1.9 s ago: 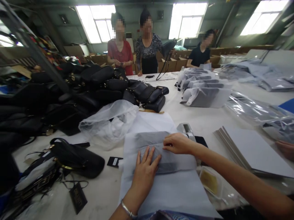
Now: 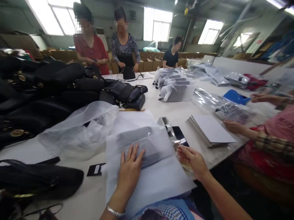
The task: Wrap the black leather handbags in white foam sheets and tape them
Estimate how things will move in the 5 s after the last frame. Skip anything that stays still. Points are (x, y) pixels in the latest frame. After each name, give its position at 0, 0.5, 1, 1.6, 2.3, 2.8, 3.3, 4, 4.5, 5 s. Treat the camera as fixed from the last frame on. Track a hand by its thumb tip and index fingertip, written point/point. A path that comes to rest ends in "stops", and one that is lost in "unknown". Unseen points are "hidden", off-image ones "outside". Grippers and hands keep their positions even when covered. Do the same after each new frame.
black handbag wrapped in white foam: (142, 147) (142, 147) (138, 148) (133, 151) (137, 150) (134, 137) (134, 126) (148, 102) (157, 102) (157, 102)
left hand: (139, 159)/(144, 150) (139, 158)/(143, 148) (122, 151)/(132, 138) (124, 149)/(124, 132) (122, 147)/(124, 133) (140, 144)/(138, 132) (115, 139)/(107, 128) (133, 109)/(128, 104) (134, 135)/(131, 125) outside
right hand: (180, 146)/(178, 147) (185, 146)/(183, 146) (160, 151)/(159, 151) (129, 149)/(132, 144) (138, 129)/(139, 129) unknown

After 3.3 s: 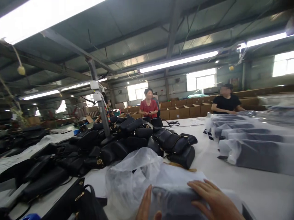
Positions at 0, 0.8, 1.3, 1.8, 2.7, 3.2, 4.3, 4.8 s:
black handbag wrapped in white foam: (181, 200) (202, 166) (277, 197) stops
black leather handbag with tag: (96, 208) (96, 208) (96, 208) (96, 208) outside outside outside outside
white foam sheet: (184, 174) (184, 174) (184, 174) (184, 174) (184, 174) (184, 174) (184, 174) (178, 185)
left hand: (157, 209)/(151, 187) (180, 172)/(174, 161) (182, 219)/(178, 197) outside/(63, 216) outside outside/(121, 219) outside unknown
right hand: (197, 204)/(186, 187) (218, 165)/(215, 157) unknown

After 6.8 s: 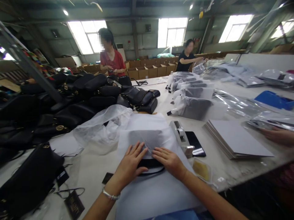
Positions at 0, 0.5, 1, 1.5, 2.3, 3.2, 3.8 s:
white foam sheet: (147, 141) (149, 143) (148, 139) (149, 140) (150, 147) stops
left hand: (144, 168)/(148, 149) (141, 162)/(145, 147) (142, 160)/(145, 148) (143, 161)/(146, 149) (149, 175)/(148, 152) (140, 166)/(146, 152) (136, 160)/(144, 152)
right hand: (158, 159)/(152, 156) (172, 159)/(173, 158) (167, 157)/(168, 157) (172, 158)/(171, 159) (170, 208)/(162, 188) (166, 177)/(161, 176) (153, 142)/(152, 143)

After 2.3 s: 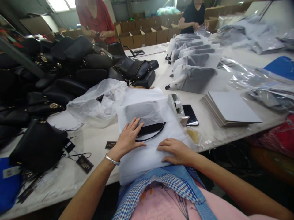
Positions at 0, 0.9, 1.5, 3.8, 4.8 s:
white foam sheet: (146, 119) (144, 118) (145, 119) (144, 110) (143, 117)
left hand: (145, 141)/(144, 123) (137, 135)/(142, 124) (132, 130)/(140, 123) (141, 121)/(141, 117) (142, 124)/(145, 117)
right hand: (162, 163)/(157, 150) (160, 142)/(156, 141) (148, 114)/(147, 115) (148, 113)/(146, 111) (183, 111)/(182, 113)

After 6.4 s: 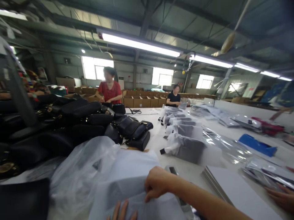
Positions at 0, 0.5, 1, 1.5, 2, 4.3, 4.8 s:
black leather handbag with tag: (131, 200) (131, 200) (131, 200) (131, 200) (131, 200) (131, 200) (129, 173)
white foam sheet: (133, 197) (137, 203) (135, 210) (135, 210) (135, 210) hidden (130, 167)
right hand: (148, 199)/(149, 191) (152, 179)/(157, 173) (192, 206)/(191, 208) outside/(198, 218) outside unknown

